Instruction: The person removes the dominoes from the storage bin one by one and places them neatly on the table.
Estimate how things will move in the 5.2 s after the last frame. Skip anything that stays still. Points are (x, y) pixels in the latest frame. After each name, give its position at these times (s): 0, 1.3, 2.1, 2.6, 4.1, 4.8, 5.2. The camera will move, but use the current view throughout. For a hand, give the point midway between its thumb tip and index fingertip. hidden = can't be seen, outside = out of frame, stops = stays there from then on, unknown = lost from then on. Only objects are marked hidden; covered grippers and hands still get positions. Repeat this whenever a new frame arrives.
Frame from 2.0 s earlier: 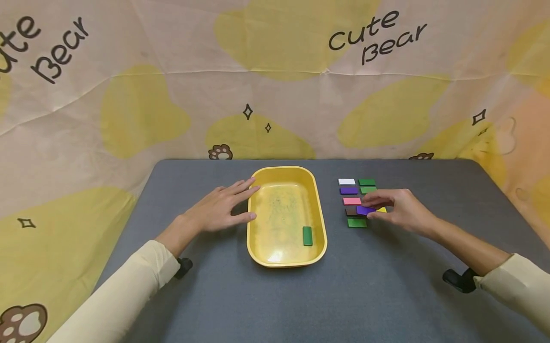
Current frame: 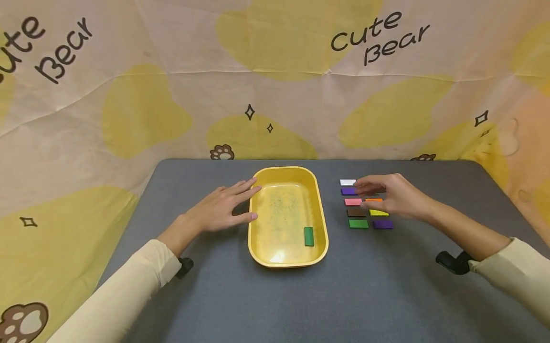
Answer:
green domino: (308, 236) (308, 236) (311, 240) (314, 242) (311, 215) (344, 204) (360, 220)
right hand: (354, 200) (296, 225) (299, 233) (307, 235) (312, 213) (345, 205) (360, 218)

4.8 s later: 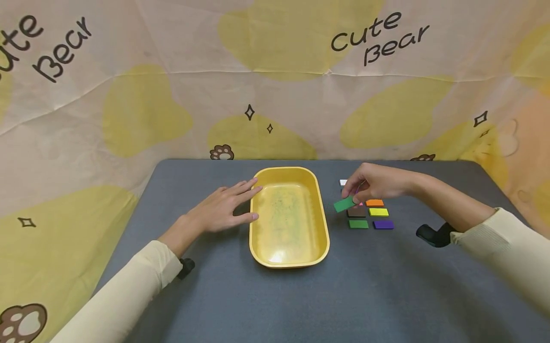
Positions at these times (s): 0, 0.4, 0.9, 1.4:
green domino: (344, 204) (360, 220) (366, 231) (365, 238)
right hand: (345, 205) (361, 219) (367, 232) (368, 238)

